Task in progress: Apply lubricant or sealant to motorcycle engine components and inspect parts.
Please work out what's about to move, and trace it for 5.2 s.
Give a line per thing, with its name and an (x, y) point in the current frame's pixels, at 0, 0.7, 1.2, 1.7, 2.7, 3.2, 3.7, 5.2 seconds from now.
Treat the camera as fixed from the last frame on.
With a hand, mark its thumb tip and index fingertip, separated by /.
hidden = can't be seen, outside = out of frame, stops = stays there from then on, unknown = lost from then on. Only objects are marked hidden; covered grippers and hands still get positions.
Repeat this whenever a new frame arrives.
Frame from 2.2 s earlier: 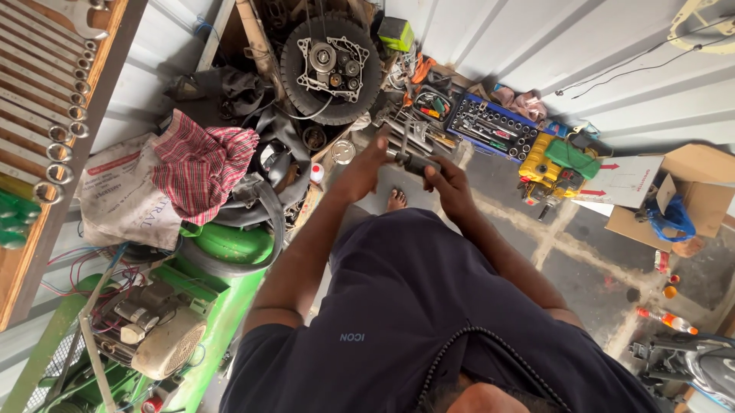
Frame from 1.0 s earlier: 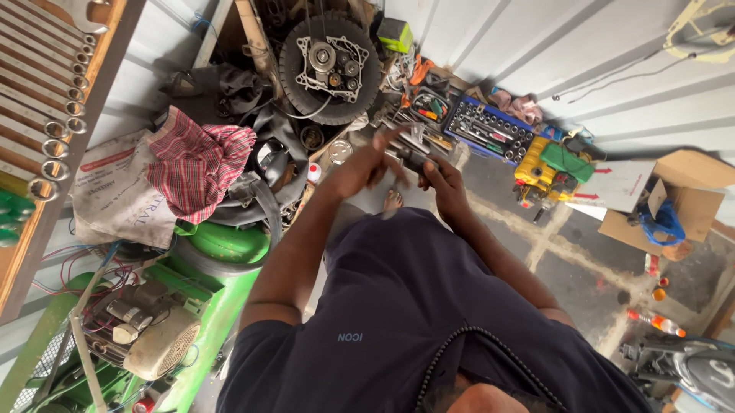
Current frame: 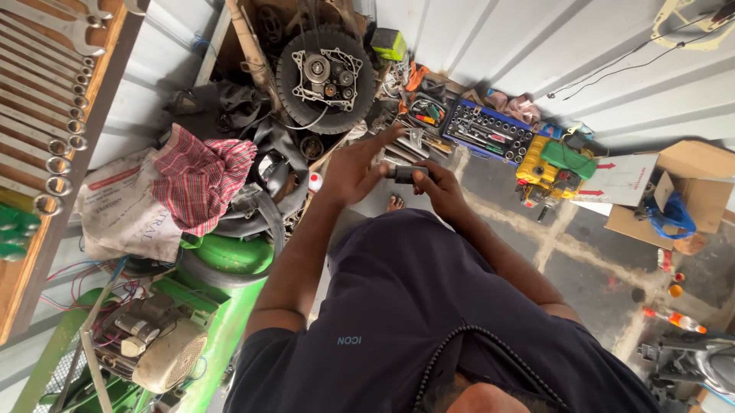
dark cylindrical puller body: (410, 174) (420, 170) (402, 179) (386, 147) (525, 80) outside outside hidden
steel T-handle bolt: (388, 170) (394, 160) (391, 142) (374, 119) (429, 88) hidden hidden hidden
left hand: (388, 163)/(397, 126) (394, 173)/(391, 152) (392, 137)/(400, 121) (369, 125)/(370, 118) (426, 96)/(426, 110) (377, 169)/(377, 164) (382, 172)/(375, 178) (381, 184)/(381, 193)
right hand: (417, 173)/(408, 171) (433, 161)/(419, 176) (411, 171)/(403, 184) (397, 139)/(388, 156) (505, 102)/(493, 109) outside outside outside

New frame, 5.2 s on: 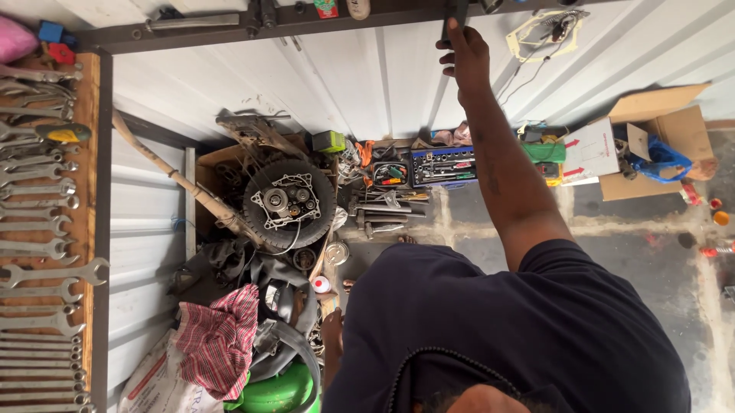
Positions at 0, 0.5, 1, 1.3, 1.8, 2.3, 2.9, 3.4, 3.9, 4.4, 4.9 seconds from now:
steel T-handle bolt: hidden hidden hidden hidden hidden hidden hidden hidden (320, 245) (256, 290) (196, 317)
silver metal puller: (491, 5) (491, 5) (491, 5) (491, 5) (491, 5) (491, 5) (488, 1) outside (421, 105) (300, 261) (252, 281)
left hand: (337, 303)/(344, 307) (340, 315)/(343, 322) (341, 304)/(346, 313) (341, 306)/(347, 318) (341, 302)/(348, 312) (345, 305)/(350, 315) (347, 309)/(346, 313) (357, 314)/(351, 310) (329, 259)/(324, 249) (248, 288)/(263, 289) (186, 328)/(205, 333)
right hand: (452, 21)/(445, 32) (462, 21)/(447, 33) (475, 25)/(451, 43) (482, 23)/(457, 38) (464, 16)/(450, 28) (468, 17)/(452, 30) outside/(472, 15) outside/(496, 16) (450, 115)/(437, 125) (303, 253)/(311, 272) (249, 297)/(258, 295)

